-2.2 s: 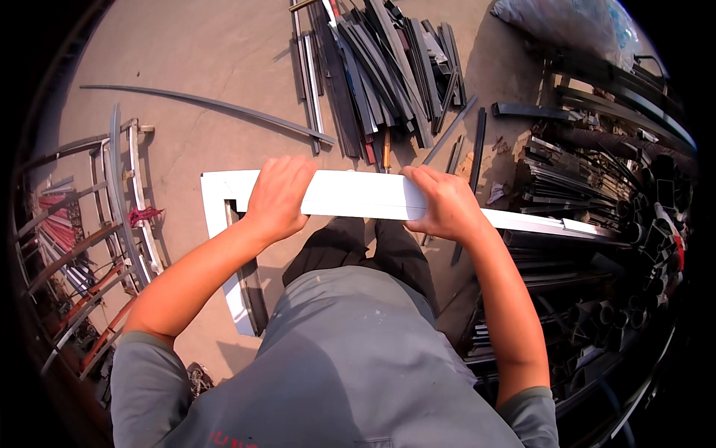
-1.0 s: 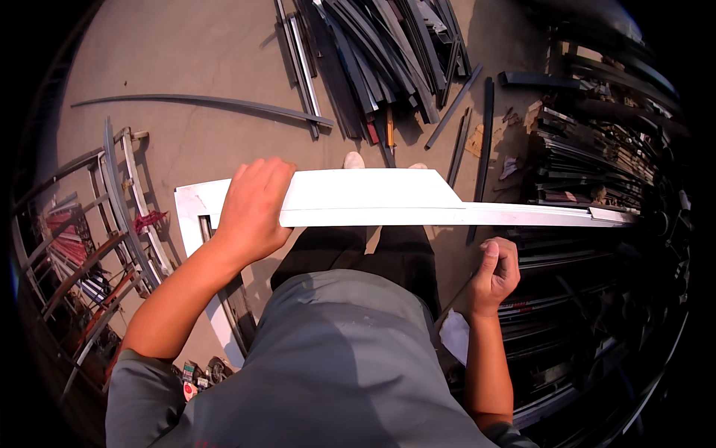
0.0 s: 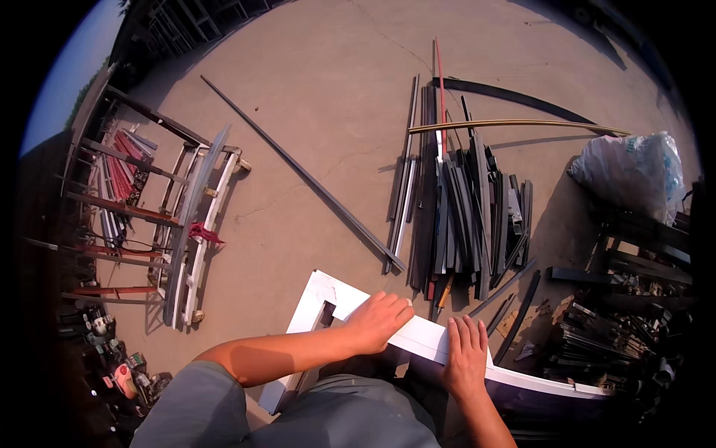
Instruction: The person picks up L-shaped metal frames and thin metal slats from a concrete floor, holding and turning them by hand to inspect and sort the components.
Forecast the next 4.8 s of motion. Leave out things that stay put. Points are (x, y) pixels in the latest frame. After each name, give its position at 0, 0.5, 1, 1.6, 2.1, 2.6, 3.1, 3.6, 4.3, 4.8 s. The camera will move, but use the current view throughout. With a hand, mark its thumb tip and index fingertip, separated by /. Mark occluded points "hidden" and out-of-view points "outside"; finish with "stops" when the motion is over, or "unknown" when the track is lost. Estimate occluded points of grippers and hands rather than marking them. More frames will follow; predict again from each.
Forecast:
white L-shaped metal frame: (354, 302) (361, 281) (399, 304) (371, 300) (370, 293) (375, 294) (372, 296) (370, 298) (387, 313) (385, 301)
long thin silver-white metal slat: (503, 377) hidden hidden (510, 387) (502, 388) (499, 385) (500, 383) (501, 383) (509, 380) (514, 366)
left hand: (388, 329)/(407, 315) (412, 312)/(426, 295) (366, 342)/(347, 300) (317, 347)/(295, 338) (399, 319)/(393, 301) (361, 296)/(392, 301) (394, 310)/(394, 303) (392, 310)/(394, 302) (386, 293)/(396, 294) (385, 290)/(392, 286)
right hand: (445, 355)/(453, 320) (444, 350)/(449, 321) (454, 352)/(466, 327) (443, 343)/(443, 316) (446, 344)/(448, 315) (444, 344)/(446, 315) (441, 342)/(444, 317) (436, 347)/(444, 320) (435, 345)/(440, 325) (424, 360)/(444, 341)

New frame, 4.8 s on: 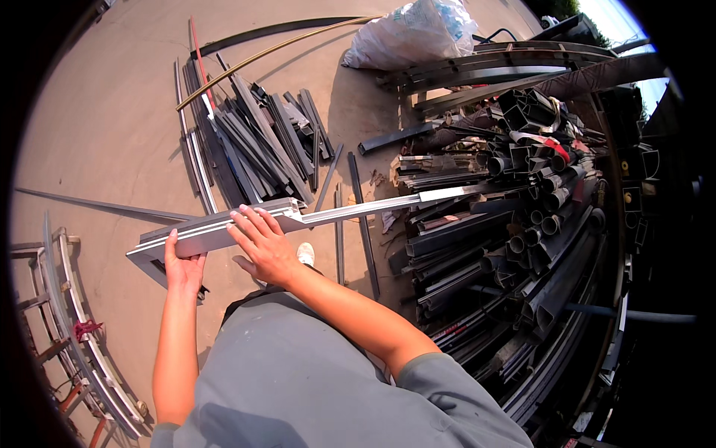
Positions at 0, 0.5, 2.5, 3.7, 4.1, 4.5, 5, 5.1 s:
right hand: (240, 258)/(232, 226) (336, 289)/(344, 280) unknown

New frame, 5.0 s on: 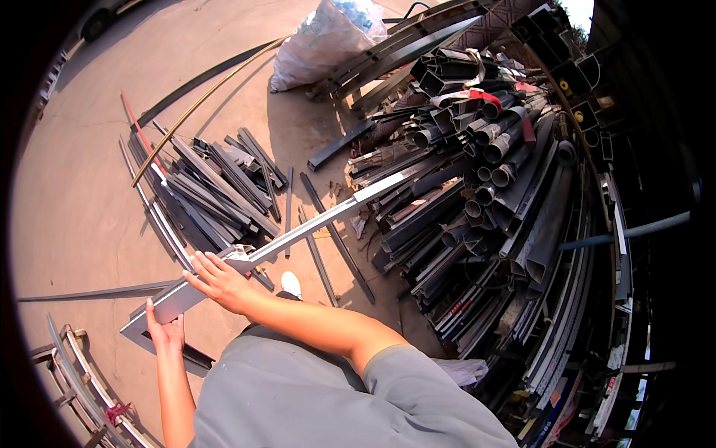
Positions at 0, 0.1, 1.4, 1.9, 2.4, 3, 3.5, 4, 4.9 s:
white L-shaped metal frame: (170, 302) (170, 302) (156, 317) (165, 311) (166, 312) (169, 310) (167, 311) (159, 317) (158, 313)
long thin silver-white metal slat: (280, 242) (281, 241) (266, 255) (273, 251) (281, 247) (268, 256) (272, 251) stops
left hand: (148, 299)/(159, 296) (149, 299)/(160, 296) (173, 336)/(130, 320) (168, 322)/(157, 303) (170, 328)/(159, 310) (173, 326)/(165, 305) (172, 325)/(162, 303) (173, 372)/(152, 361) (187, 388)/(180, 375)
right hand: (208, 289)/(189, 270) (202, 285)/(188, 267) (223, 283)/(203, 269) (225, 286)/(206, 269) (228, 292)/(208, 269) (233, 283)/(208, 259) (233, 281)/(208, 261) (235, 281)/(207, 263) (234, 284)/(205, 257)

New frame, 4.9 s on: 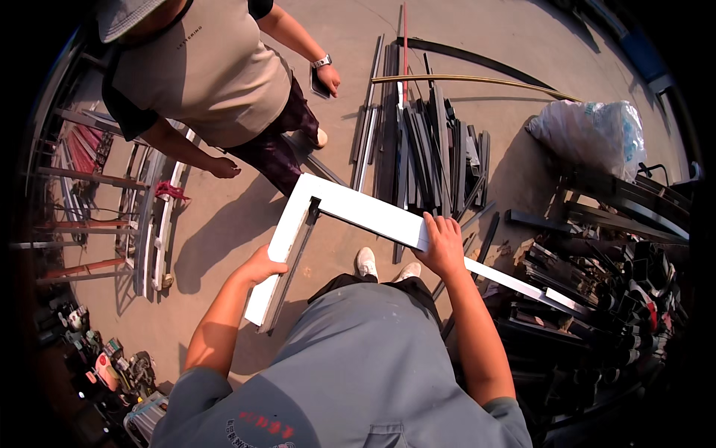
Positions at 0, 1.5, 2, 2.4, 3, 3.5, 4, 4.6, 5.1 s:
white L-shaped metal frame: (338, 199) (341, 200) (355, 207) (349, 205) (350, 206) (345, 202) (346, 203) (339, 203) (331, 203)
right hand: (421, 251)/(428, 213) (482, 283)/(496, 268) (474, 278)/(488, 270) (475, 276)/(490, 269) (477, 279)/(490, 268) (475, 278)/(491, 264) (473, 276)/(487, 268) (480, 273)/(487, 270) (482, 274)/(488, 271)

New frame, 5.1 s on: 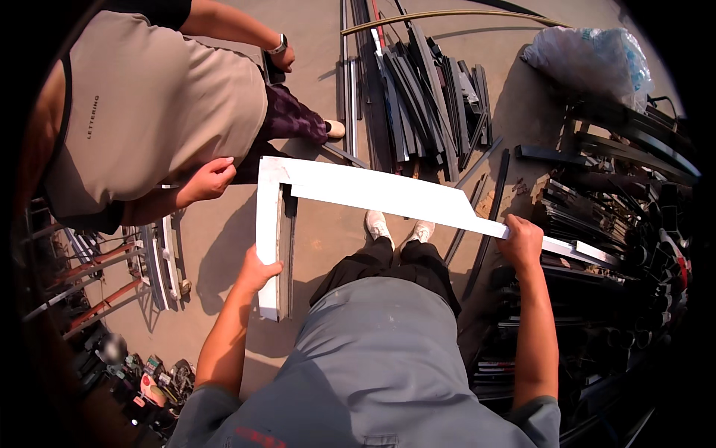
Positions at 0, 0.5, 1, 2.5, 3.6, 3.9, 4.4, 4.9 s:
right hand: (502, 231)/(509, 228) (506, 233)/(513, 230) (464, 226)/(482, 189) (484, 225)/(505, 191) (499, 223)/(502, 216) (501, 229)/(502, 218) (505, 229)/(505, 215) (498, 221)/(502, 212)

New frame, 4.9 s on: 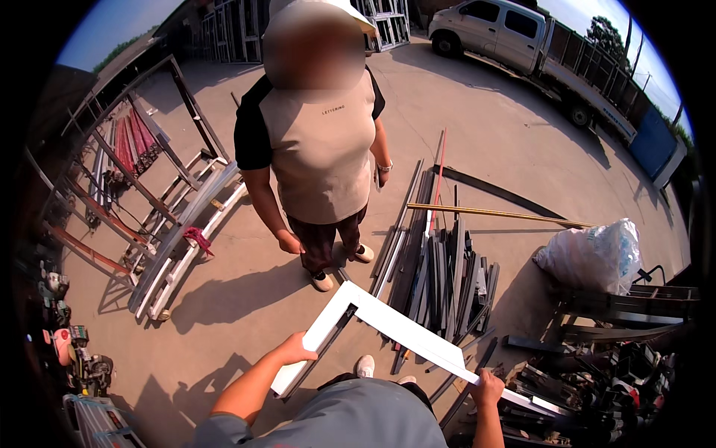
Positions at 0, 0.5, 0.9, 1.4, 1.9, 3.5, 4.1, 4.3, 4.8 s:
white L-shaped metal frame: (369, 308) (377, 307) (369, 307) (349, 292) (317, 339) (307, 333) (309, 324) (317, 334) (353, 333)
long thin silver-white metal slat: (470, 376) (474, 380) (473, 378) (454, 368) (470, 374) (544, 407) stops
left hand: (316, 355)/(315, 340) (320, 354)/(319, 339) (313, 354)/(314, 342) (295, 341)/(298, 329) (269, 374)/(271, 362) (282, 364)/(275, 347) (284, 353)/(279, 334) (289, 356)/(285, 337) (309, 356)/(311, 336)
right hand: (475, 379)/(480, 372) (475, 389)/(483, 385) (476, 385)/(484, 382) (476, 379)/(484, 377) (399, 354)/(412, 340) (499, 391)/(519, 376) (503, 407)/(521, 394) (441, 436)/(453, 430) outside

